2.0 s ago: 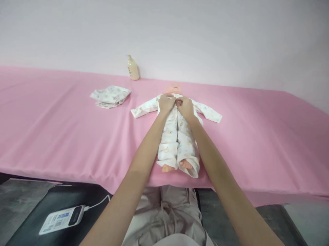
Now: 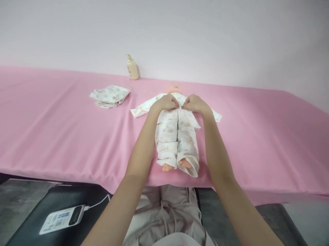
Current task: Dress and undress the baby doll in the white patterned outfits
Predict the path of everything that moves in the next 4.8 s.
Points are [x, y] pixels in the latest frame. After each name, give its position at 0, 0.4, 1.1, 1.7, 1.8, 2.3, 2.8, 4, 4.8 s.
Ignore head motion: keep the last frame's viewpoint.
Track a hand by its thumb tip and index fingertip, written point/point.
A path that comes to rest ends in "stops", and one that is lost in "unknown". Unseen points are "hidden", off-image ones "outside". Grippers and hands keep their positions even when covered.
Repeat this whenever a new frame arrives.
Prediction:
left hand: [177, 108]/[178, 108] [174, 110]/[177, 108] [177, 108]/[177, 101] [174, 111]/[175, 103] [174, 111]/[175, 103] [173, 109]/[172, 103] [174, 110]/[172, 104] [173, 110]/[172, 104] [175, 121]/[175, 116]

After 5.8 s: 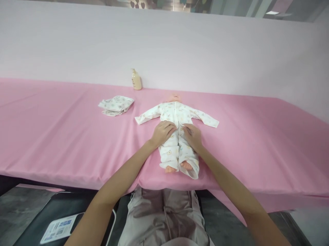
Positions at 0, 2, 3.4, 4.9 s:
left hand: [176, 129]/[176, 130] [160, 126]/[159, 130] [174, 130]/[174, 130] [177, 130]/[178, 128]
right hand: [185, 127]/[181, 127] [185, 128]/[189, 122] [184, 129]/[184, 129] [178, 104]/[175, 103]

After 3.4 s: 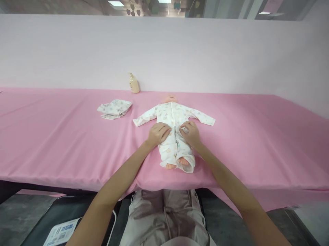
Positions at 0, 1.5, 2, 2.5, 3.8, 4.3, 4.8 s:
left hand: [170, 130]/[171, 130] [173, 130]/[174, 128] [170, 103]/[172, 103] [171, 104]/[172, 104] [170, 103]/[171, 104] [170, 110]/[171, 110] [172, 109]/[175, 109]
right hand: [180, 129]/[181, 129] [174, 105]/[171, 104] [174, 104]/[171, 103] [174, 104]/[174, 103] [176, 107]/[174, 106] [175, 111]/[173, 110] [177, 111]/[175, 109]

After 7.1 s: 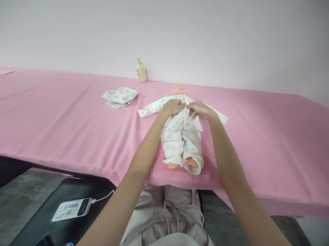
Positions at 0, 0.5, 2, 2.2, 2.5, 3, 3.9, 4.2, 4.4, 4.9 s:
white patterned baby shirt: [185, 108] [202, 118] stops
white patterned baby pants: [182, 140] [182, 140] [187, 149] [189, 156] [188, 160] [187, 184] outside outside outside outside
left hand: [186, 105]/[181, 109] [153, 96]/[152, 93] [184, 149]/[181, 134] [186, 152]/[183, 141] [180, 175]/[180, 145] [178, 181]/[180, 185] outside outside outside outside
right hand: [186, 107]/[189, 109] [220, 106]/[221, 105] [185, 144]/[191, 132] [189, 148]/[192, 144] [188, 170]/[195, 145] [193, 183]/[189, 181] outside outside unknown

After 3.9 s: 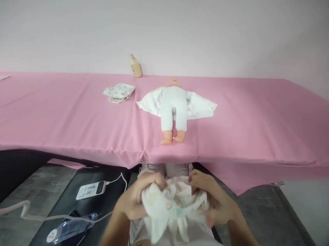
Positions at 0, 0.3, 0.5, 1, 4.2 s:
white patterned baby pants: [174, 206] [185, 201] [186, 182] [182, 175] [111, 108]
left hand: [159, 210]/[156, 197] [170, 214]/[171, 188] [170, 206]/[165, 184] [149, 178]/[151, 184] [100, 112]/[92, 109]
right hand: [204, 215]/[195, 198] [208, 195]/[222, 205] [208, 198]/[229, 213] [201, 187]/[221, 202] [229, 232]/[219, 210]

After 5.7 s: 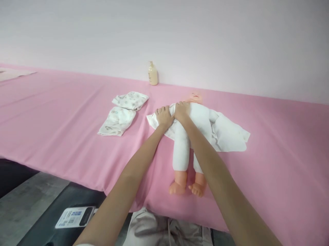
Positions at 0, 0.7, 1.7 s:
baby doll: [193, 128] [206, 126] hidden
white patterned baby shirt: [213, 131] [186, 126] [217, 135]
left hand: [174, 111]/[169, 108] [162, 113]/[164, 110] unknown
right hand: [175, 113]/[177, 107] [201, 104]/[202, 94] [220, 125]/[217, 117]

